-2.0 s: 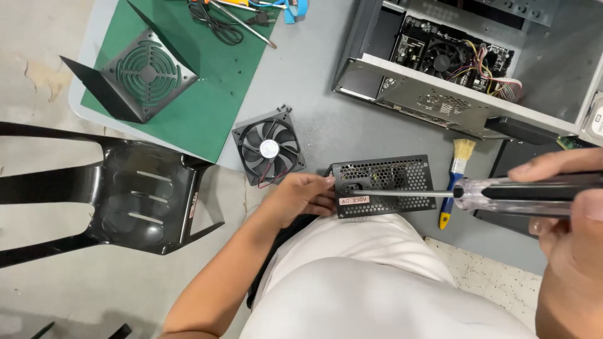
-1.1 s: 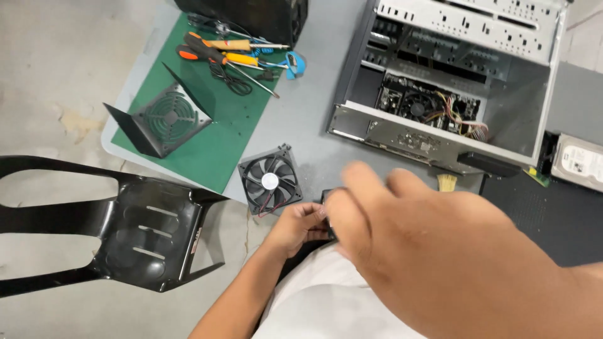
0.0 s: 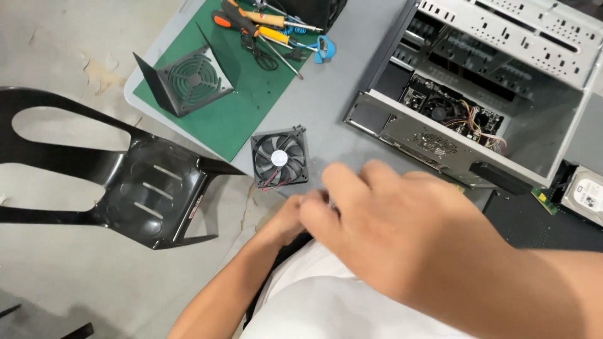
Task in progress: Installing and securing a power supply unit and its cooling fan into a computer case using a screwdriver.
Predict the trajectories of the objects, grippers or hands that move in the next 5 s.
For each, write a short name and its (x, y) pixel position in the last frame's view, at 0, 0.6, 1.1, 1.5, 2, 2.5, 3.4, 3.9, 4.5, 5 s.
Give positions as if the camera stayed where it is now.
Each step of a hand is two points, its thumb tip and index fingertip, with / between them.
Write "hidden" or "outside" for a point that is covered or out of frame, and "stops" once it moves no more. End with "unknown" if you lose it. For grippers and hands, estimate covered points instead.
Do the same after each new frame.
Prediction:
clear and black handled screwdriver: hidden (356, 195) (351, 200) (325, 197) (314, 194) (319, 202) (326, 201) (326, 205) (337, 212) (356, 217)
power supply unit: hidden (345, 203) (344, 200) (330, 198) (338, 205) (353, 205) (354, 205) (361, 208) (359, 206) (356, 210)
left hand: (324, 215)/(322, 217) (328, 209)/(328, 214) (325, 210)/(328, 216) (324, 203)/(323, 210) (322, 204)/(319, 210) (321, 202)/(319, 210) (321, 202)/(320, 208) (321, 203)/(320, 208) (319, 205)/(320, 209) (305, 224)/(322, 174)
right hand: (341, 205)/(333, 204) (366, 201)/(347, 195) (329, 246)/(348, 207) (387, 213)/(364, 222) (372, 217)/(355, 223) (346, 227)/(346, 221) (334, 243)/(366, 202) (358, 226)/(362, 229) (364, 225)/(355, 224) (349, 244)/(422, 239)

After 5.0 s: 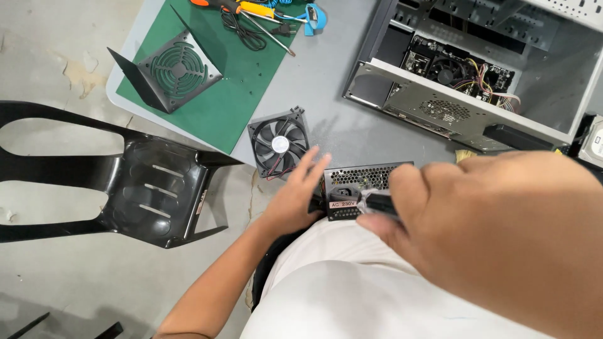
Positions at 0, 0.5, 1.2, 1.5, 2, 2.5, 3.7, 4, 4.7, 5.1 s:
clear and black handled screwdriver: (373, 202) (491, 228) (565, 243) (544, 232) (545, 226) (551, 223) stops
power supply unit: (366, 188) (371, 183) (397, 168) stops
black cooling fan: (280, 144) (280, 144) (280, 144) (280, 144) (281, 145) (292, 147) (414, 181) (410, 177) (414, 190) (412, 180)
left hand: (315, 209)/(326, 156) (346, 182)/(353, 162) (393, 129)/(378, 114) (343, 134)/(341, 126) (294, 180)/(284, 156) (283, 181)/(275, 182) (360, 152)/(363, 148) (360, 152)/(365, 148) (414, 157)/(414, 132) (384, 136)/(388, 139)

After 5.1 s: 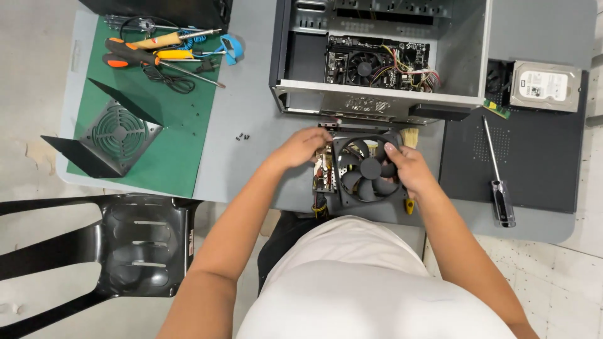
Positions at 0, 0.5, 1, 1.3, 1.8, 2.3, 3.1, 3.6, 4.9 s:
black cooling fan: (370, 169) (361, 159) (363, 162) (363, 162) (363, 163) (363, 162) (361, 162) stops
left hand: (325, 140)/(331, 141) (315, 161)/(315, 157) (316, 165)/(315, 161) (308, 152)/(309, 148) (314, 157)/(312, 146) (320, 159)/(321, 149) (320, 158)/(319, 150) (321, 159)/(316, 142) (334, 142)/(329, 148)

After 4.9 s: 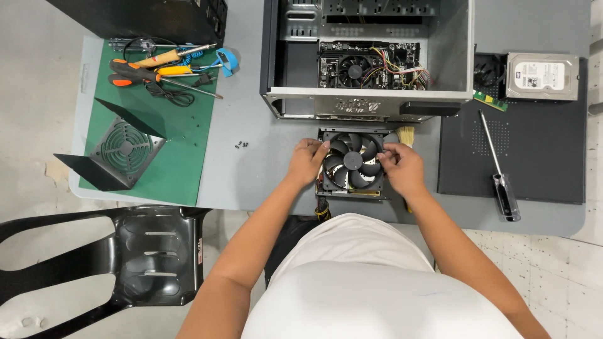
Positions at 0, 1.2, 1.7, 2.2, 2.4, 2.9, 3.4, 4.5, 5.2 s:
black metal cover with fan grille: (124, 149) (124, 149) (112, 146) (201, 183) (240, 188) (361, 163) (356, 159) (359, 162) (359, 164)
left hand: (328, 144)/(325, 150) (136, 210)/(140, 200) (98, 173)/(88, 174) (134, 147)/(144, 143) (176, 139)/(194, 138) (260, 136)/(297, 143) (332, 154)/(309, 139) (363, 204)/(363, 158) (358, 205)/(357, 164)
right hand: (382, 156)/(386, 148) (424, 107)/(419, 105) (295, 173)/(288, 170) (214, 201)/(216, 177) (215, 217)/(204, 164) (393, 165)/(382, 171) (382, 147)/(397, 151) (388, 141)/(391, 130) (383, 143)/(385, 129)

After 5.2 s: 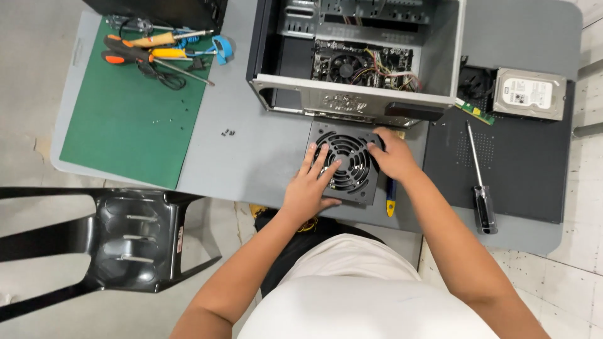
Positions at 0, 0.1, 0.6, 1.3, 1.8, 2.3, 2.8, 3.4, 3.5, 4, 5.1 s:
power supply unit: (343, 165) (343, 165) (342, 165) (349, 177) (347, 183) (343, 182) (345, 184) (346, 183) (355, 183) (351, 160) (332, 161)
black metal cover with fan grille: (344, 162) (342, 159) (339, 162) (345, 174) (339, 179) (339, 179) (343, 181) (347, 181) (356, 182) (353, 159) (334, 160)
left hand: (338, 202)/(339, 160) (336, 201)/(333, 157) (327, 198)/(303, 154) (335, 215)/(322, 178) (319, 219)/(315, 224) (324, 220)/(317, 235) (322, 211)/(314, 228) (324, 183)/(312, 163) (355, 197)/(339, 156) (353, 180)/(338, 136) (220, 152)/(211, 134)
right hand: (369, 142)/(373, 129) (363, 143)/(364, 124) (343, 155)/(361, 130) (334, 162)/(350, 139) (332, 160)/(345, 138) (332, 162)/(336, 140) (339, 166)/(338, 144) (350, 168)/(369, 136) (373, 180)/(402, 151) (445, 181)/(459, 171) unknown

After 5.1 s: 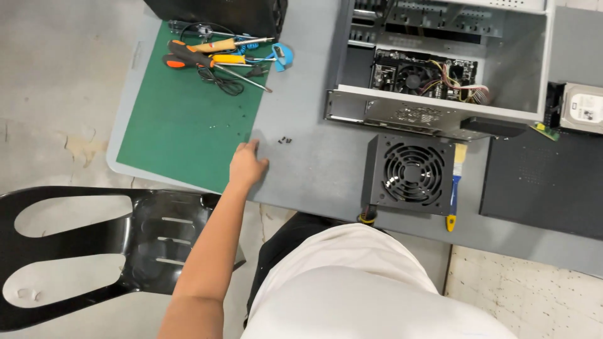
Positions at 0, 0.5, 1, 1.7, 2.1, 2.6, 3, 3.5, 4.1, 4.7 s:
clear and black handled screwdriver: hidden hidden (494, 245) (447, 276) (453, 259) (492, 253) (506, 255) (526, 266) (521, 269) (528, 257)
small black screw: hidden hidden hidden (332, 198) (339, 191) (382, 183) (394, 183) (439, 216) (434, 218) (439, 214)
left hand: (268, 162)/(259, 144) (244, 144)/(232, 137) (268, 155)/(268, 153) (328, 202)/(328, 191) (338, 197)/(337, 192) (379, 188)/(375, 179) (375, 184)/(381, 162) (372, 205)/(386, 177) stops

